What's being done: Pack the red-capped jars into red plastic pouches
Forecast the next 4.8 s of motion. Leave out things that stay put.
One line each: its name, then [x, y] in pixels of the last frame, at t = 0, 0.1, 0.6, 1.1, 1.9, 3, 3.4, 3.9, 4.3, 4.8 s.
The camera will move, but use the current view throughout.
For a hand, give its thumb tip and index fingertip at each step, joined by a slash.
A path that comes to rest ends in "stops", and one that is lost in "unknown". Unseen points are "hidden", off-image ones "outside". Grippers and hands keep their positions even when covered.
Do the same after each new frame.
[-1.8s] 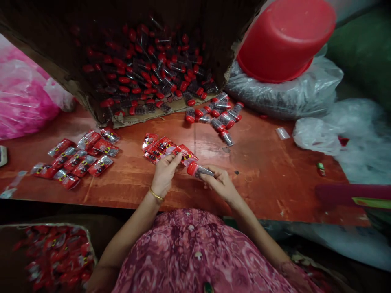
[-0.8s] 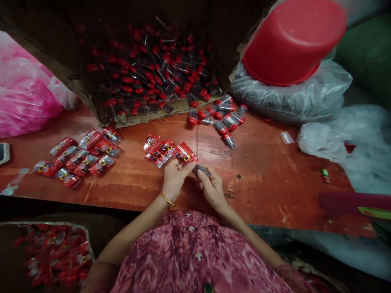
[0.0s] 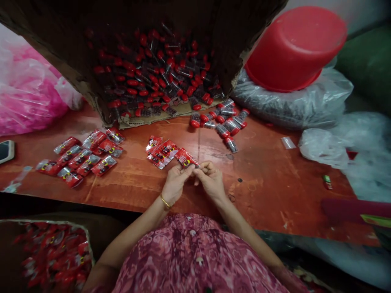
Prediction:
red plastic pouch: [186, 159] [185, 157] [122, 158] [119, 159] stops
red-capped jar: [230, 144] [230, 144] [226, 145] [210, 154] [215, 154] [205, 170] [199, 164] [190, 159] [189, 155] [181, 153]
red plastic pouch: hidden hidden hidden [172, 147] [187, 143] [190, 155] [185, 154] [183, 148] [182, 145] [176, 146]
left hand: [196, 166]/[193, 166] [194, 166]/[190, 165] [121, 160]/[107, 161] [174, 149]/[173, 146] [186, 148]/[183, 145] [190, 152]/[186, 160] [191, 154]/[188, 157] [192, 153]/[190, 158] [189, 150]/[190, 157] [183, 151]/[183, 155]
right hand: [193, 170]/[198, 172] [188, 169]/[195, 171] [224, 150]/[228, 143] [207, 159]/[209, 150] [192, 146]/[192, 157] [210, 169]/[209, 167] [207, 164]/[205, 165] [194, 162]/[195, 165] [194, 158]/[194, 160] [181, 160]/[186, 161]

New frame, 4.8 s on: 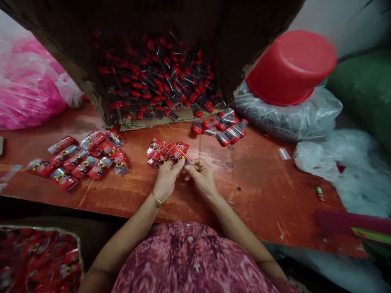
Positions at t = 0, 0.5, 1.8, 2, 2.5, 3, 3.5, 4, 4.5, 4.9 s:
red plastic pouch: [180, 152] [128, 147] [136, 146] stops
red-capped jar: [223, 138] [223, 138] [223, 138] [223, 138] [223, 138] [209, 152] [210, 167] [211, 178] [203, 185] [201, 181]
red plastic pouch: hidden hidden [193, 151] [193, 154] [196, 150] [183, 156] [186, 157] [188, 162] stops
red-capped jar: [197, 127] [197, 128] [223, 154] stops
left hand: [187, 157]/[186, 161] [135, 152]/[128, 156] [191, 153]/[191, 159] [192, 159]/[185, 166] [183, 144]/[176, 149] [190, 154]/[183, 161] [188, 154]/[182, 162] [191, 157]/[184, 165] [193, 163]/[190, 169] [197, 169]/[192, 164]
right hand: [184, 166]/[188, 167] [196, 137]/[194, 128] [198, 155]/[196, 164] [199, 156]/[196, 166] [204, 154]/[202, 165] [204, 153]/[206, 151] [206, 171]/[215, 160] [212, 178]/[206, 173] [202, 181]/[197, 184] [199, 183]/[193, 181]

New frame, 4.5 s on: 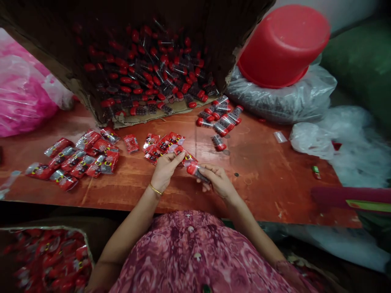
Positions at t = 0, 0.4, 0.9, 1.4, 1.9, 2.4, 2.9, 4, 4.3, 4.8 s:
red-capped jar: [199, 173] [196, 170] [196, 164] [192, 160] [189, 159] [174, 159] [171, 159] hidden hidden hidden
red plastic pouch: [185, 156] [185, 154] [185, 150] [182, 149] [177, 151] [165, 150] [167, 155] [126, 159] stops
left hand: [187, 153]/[185, 159] [192, 158]/[187, 154] [194, 160]/[189, 158] [190, 155]/[188, 159] [187, 154]/[184, 158] [172, 152]/[175, 154] [177, 159]/[179, 165] [179, 140]/[175, 136] [178, 138]/[179, 137] [190, 151]/[191, 151]
right hand: [198, 169]/[194, 173] [195, 172]/[190, 171] [195, 164]/[192, 164] [190, 162]/[192, 160] [184, 162]/[187, 160] [179, 165]/[181, 165] [172, 166]/[178, 168] [211, 155]/[206, 150] [203, 152]/[199, 149] [194, 148]/[194, 159]

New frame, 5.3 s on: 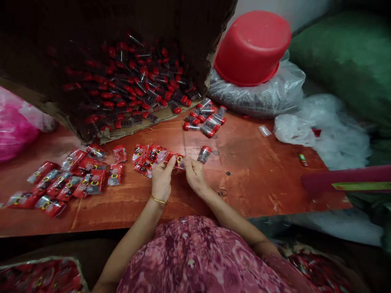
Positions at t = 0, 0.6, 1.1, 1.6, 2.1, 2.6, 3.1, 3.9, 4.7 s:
red-capped jar: [205, 154] [205, 160] [193, 175] [182, 169] [179, 167] [178, 171] [174, 164] hidden hidden
red plastic pouch: [177, 161] [174, 160] [178, 165] [174, 160] [169, 158] [178, 162] [169, 154] [141, 163] [103, 168]
left hand: [177, 157]/[176, 160] [171, 155]/[171, 161] [178, 160]/[178, 164] [183, 163]/[180, 163] [179, 159]/[181, 159] [187, 170]/[188, 166] [179, 159]/[183, 159] [142, 164]/[146, 168] [95, 167]/[77, 167]
right hand: [187, 157]/[182, 168] [211, 162]/[205, 159] [201, 174]/[192, 174] [190, 169]/[186, 168] [184, 169]/[187, 166] [180, 157]/[179, 157] [183, 169]/[181, 173] [150, 163]/[154, 165] [161, 142]/[161, 134]

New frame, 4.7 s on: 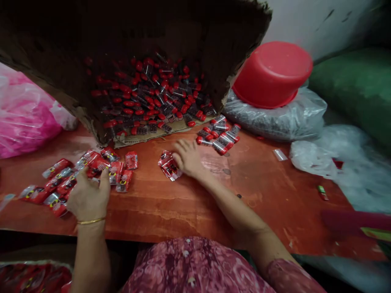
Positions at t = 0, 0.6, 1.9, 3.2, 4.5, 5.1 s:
red-capped jar: [205, 141] [211, 166] [224, 174] [214, 193] [202, 186] [181, 184]
red plastic pouch: hidden [185, 160] [191, 161] [193, 177] [193, 177] [177, 178]
left hand: [109, 170]/[91, 168] [186, 164]/[185, 159] [190, 158]/[190, 155] [192, 174]/[188, 177] [202, 185]/[198, 181] [183, 184]/[183, 187]
right hand: [174, 153]/[174, 144] [205, 169]/[208, 160] [198, 160]/[194, 160] [219, 193]/[213, 194] [204, 186]/[199, 186] [184, 190]/[188, 197]

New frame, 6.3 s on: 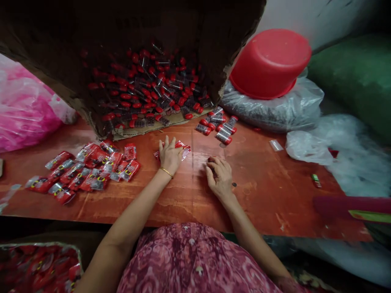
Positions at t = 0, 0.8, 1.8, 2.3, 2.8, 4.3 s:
red-capped jar: [213, 162] [216, 163] [206, 178] [200, 173] [191, 169] hidden
red plastic pouch: [182, 151] [188, 162] [189, 164] [191, 163] [183, 160] [134, 165]
red-capped jar: [224, 138] [224, 138] [224, 138] [224, 138] [224, 138] [211, 159]
left hand: [183, 150]/[184, 150] [194, 162]/[190, 166] [191, 164]/[187, 173] [199, 170]/[194, 165] [192, 164]/[190, 162] [183, 150]/[185, 151]
right hand: [207, 168]/[205, 165] [195, 163]/[193, 172] [210, 177]/[205, 177] [207, 175]/[201, 172] [197, 172]/[195, 173] [208, 168]/[203, 164]

